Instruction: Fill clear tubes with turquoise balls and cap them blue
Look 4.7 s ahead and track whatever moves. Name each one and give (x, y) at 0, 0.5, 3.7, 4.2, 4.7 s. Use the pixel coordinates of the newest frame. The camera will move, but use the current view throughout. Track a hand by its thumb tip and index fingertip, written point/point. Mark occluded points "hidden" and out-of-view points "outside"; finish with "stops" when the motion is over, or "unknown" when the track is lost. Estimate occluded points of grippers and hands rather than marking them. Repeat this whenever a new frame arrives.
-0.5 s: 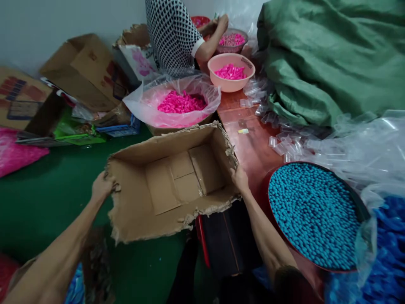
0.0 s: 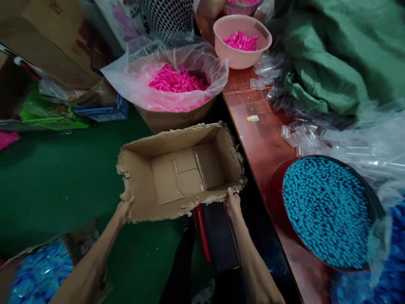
torn cardboard box: (180, 171) (185, 152) hidden hidden hidden
left hand: (135, 196)/(136, 195) (146, 177)/(134, 177) outside unknown
right hand: (230, 187)/(230, 188) (230, 193)/(232, 191) outside outside unknown

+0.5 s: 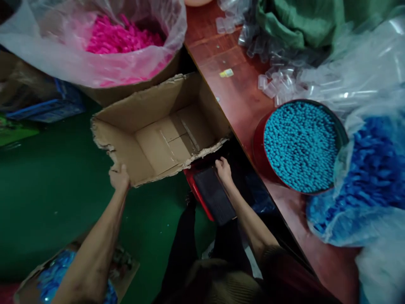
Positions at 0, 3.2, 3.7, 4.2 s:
white plastic bag of turquoise balls: (386, 258) (388, 290) outside (380, 269)
left hand: (124, 169)/(110, 172) outside outside outside
right hand: (216, 162)/(219, 159) (320, 224)/(310, 219) (380, 260)/(373, 259) outside

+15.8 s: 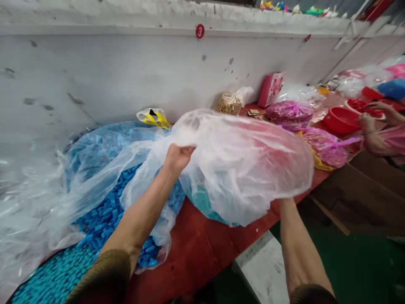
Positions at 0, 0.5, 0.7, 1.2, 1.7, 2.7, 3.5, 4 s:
white plastic bag of turquoise balls: (237, 173) (218, 179) (212, 181) (219, 182) (219, 182) (219, 182) (219, 182) hidden
round tray of turquoise balls: (54, 279) (54, 279) (54, 279) (54, 279) (54, 279) outside (99, 297) (99, 297)

